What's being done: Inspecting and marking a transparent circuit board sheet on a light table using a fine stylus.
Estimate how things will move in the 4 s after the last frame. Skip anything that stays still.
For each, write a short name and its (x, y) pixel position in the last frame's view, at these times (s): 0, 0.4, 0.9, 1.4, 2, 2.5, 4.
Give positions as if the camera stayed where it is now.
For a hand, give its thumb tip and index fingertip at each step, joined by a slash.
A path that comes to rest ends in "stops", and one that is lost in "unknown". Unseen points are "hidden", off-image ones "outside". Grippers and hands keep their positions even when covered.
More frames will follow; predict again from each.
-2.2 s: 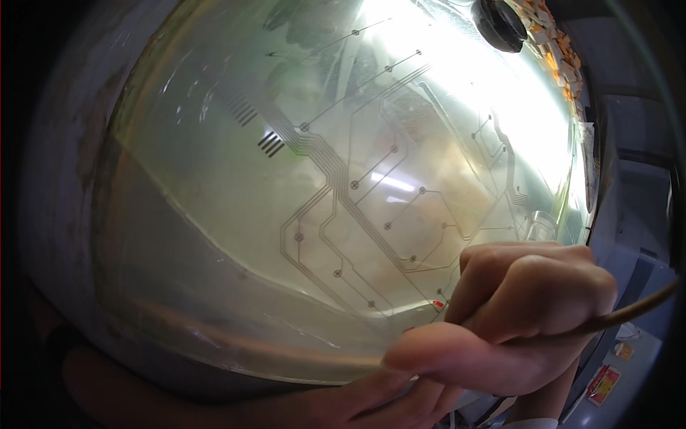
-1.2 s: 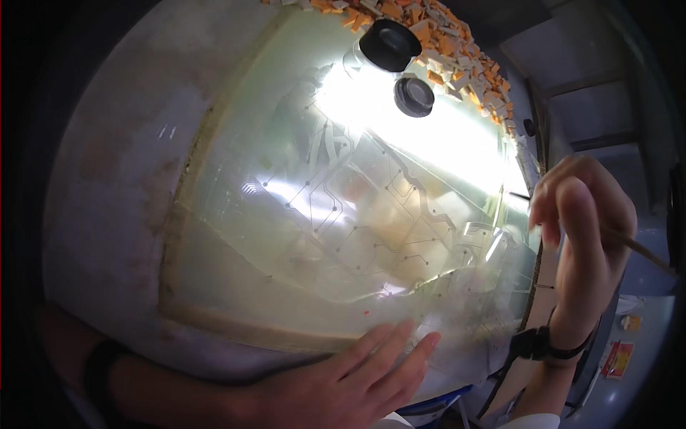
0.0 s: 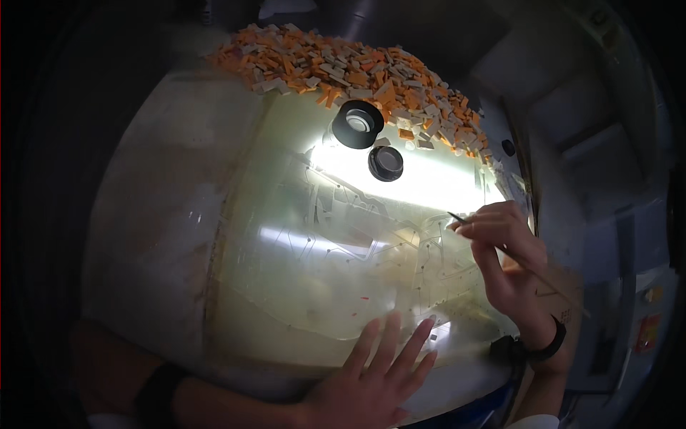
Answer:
thin wooden-handled stylus: (517, 261) (426, 347) (415, 345) (411, 351) (417, 352) (417, 353) (438, 344)
left hand: (402, 415)/(432, 360) (408, 409)/(420, 365) (416, 405)/(423, 365) (416, 407)/(427, 366) stops
right hand: (478, 234)/(473, 230) (413, 346)/(408, 347) (413, 354)/(406, 348) (410, 385)/(410, 355) (415, 362)/(416, 356) (410, 359)/(416, 353) (434, 345)/(431, 341)

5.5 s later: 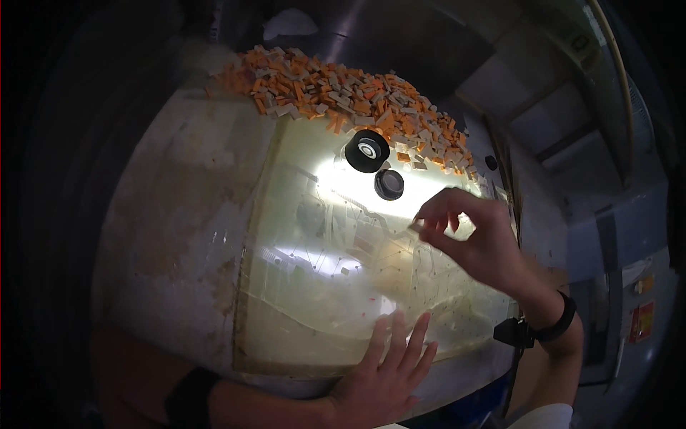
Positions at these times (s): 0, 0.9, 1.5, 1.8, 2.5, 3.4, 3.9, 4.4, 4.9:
thin wooden-handled brush stylus: hidden hidden hidden hidden (514, 207) (470, 185) (468, 188) (501, 189) (470, 282)
small gray rectangular pad: (416, 226) (358, 305) (360, 300) stops
right hand: (422, 233)/(424, 219) (374, 298)/(380, 292) (377, 284)/(388, 275) (502, 180)/(506, 183) (497, 192)/(504, 191) (405, 182)/(409, 176) (405, 182)/(409, 177) (443, 182)/(441, 171) (386, 309)/(400, 296)

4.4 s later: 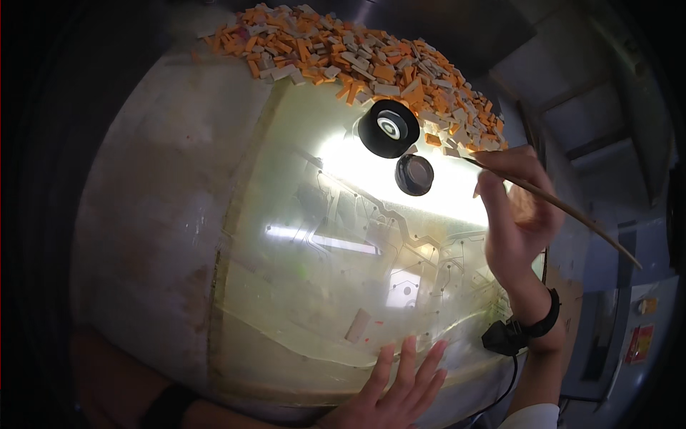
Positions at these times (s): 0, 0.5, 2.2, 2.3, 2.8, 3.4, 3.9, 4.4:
thin wooden-handled brush stylus: (549, 198) (499, 318) (491, 319) (491, 319) (598, 333) (548, 176) hidden hidden
transparent circuit sheet: (391, 279) (391, 279) (391, 279) (391, 279) (391, 279) (391, 279) (425, 291) (430, 299)
left hand: (414, 413)/(436, 370) outside/(437, 376) unknown
right hand: (477, 179)/(476, 165) (391, 340)/(410, 324) (404, 306)/(435, 310) (405, 305)/(436, 309) (609, 337)/(592, 311) (531, 204)/(536, 194) (488, 333)/(514, 291) (518, 326)/(525, 294)

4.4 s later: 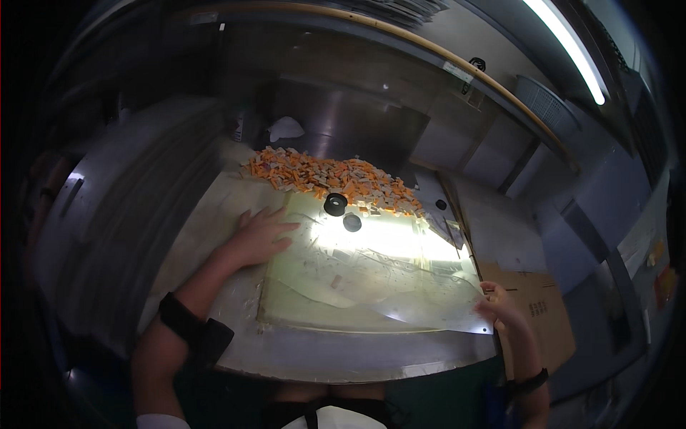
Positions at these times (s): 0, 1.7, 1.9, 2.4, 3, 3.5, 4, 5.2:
transparent circuit sheet: (375, 281) (517, 241) (499, 248) (496, 246) (504, 236) stops
transparent circuit sheet: hidden hidden hidden hidden hidden (148, 122) (119, 158) (161, 159)
left hand: (288, 244)/(295, 226) (479, 217)/(473, 222) (463, 238)/(459, 243) (458, 235)/(450, 242) (437, 207)/(417, 209) (134, 162)/(124, 141) (127, 186)/(130, 162) (172, 204)/(169, 153)
right hand: (471, 310)/(474, 291) (568, 247)/(567, 244) (543, 264)/(544, 261) (539, 272)/(539, 267) (546, 267)/(547, 265) (574, 226)/(573, 222) (583, 231)/(581, 227) (540, 259)/(538, 250)

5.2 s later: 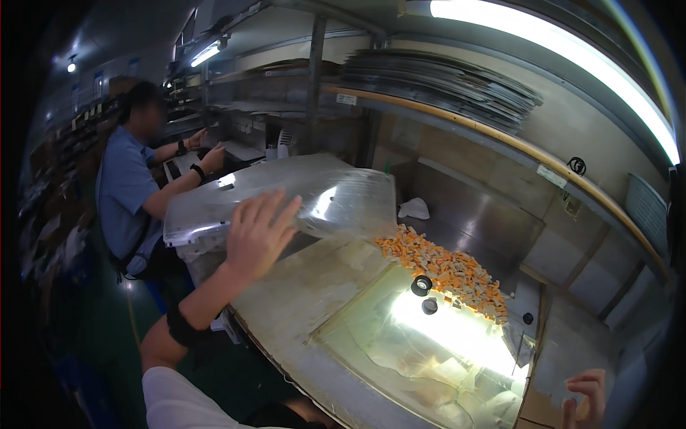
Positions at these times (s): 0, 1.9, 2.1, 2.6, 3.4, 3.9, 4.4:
transparent circuit sheet: (289, 202) (398, 394) (393, 401) (383, 416) (387, 406) (395, 386) (395, 386)
black wrist camera with strap: hidden hidden hidden hidden hidden (326, 363) (401, 330)
left hand: (289, 232)/(296, 200) (386, 364)/(406, 341) (380, 373)/(401, 351) (379, 365)/(388, 361) (368, 370)/(388, 363) (489, 282)/(495, 269) (413, 307)/(424, 294)
right hand: (568, 395)/(572, 385) (445, 389)/(440, 379) (445, 396)/(437, 380) (436, 394)/(437, 389) (438, 391)/(439, 380) (322, 402)/(363, 351) (403, 330)/(399, 332)

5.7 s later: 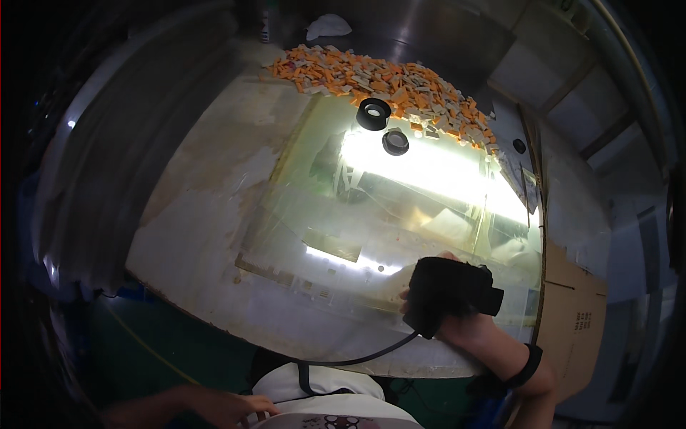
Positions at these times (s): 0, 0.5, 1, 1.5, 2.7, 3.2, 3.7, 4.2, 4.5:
black wrist camera with strap: (450, 292) (453, 302) (454, 301) (452, 310) (444, 301) (437, 275) (436, 311) (373, 313) (354, 295)
left hand: outside/(266, 427) (257, 418)/(274, 421) (266, 379)/(269, 383) (270, 394)/(264, 390) (252, 370)/(250, 355) (343, 316)/(381, 283) (571, 173)/(462, 45) unknown
right hand: (453, 270)/(419, 263) (439, 291)/(425, 276) (437, 292)/(426, 278) (442, 306)/(421, 283) (455, 291)/(414, 273) (431, 288)/(415, 265) (419, 336)/(434, 288) (373, 322)/(358, 308) (357, 312)/(334, 287)

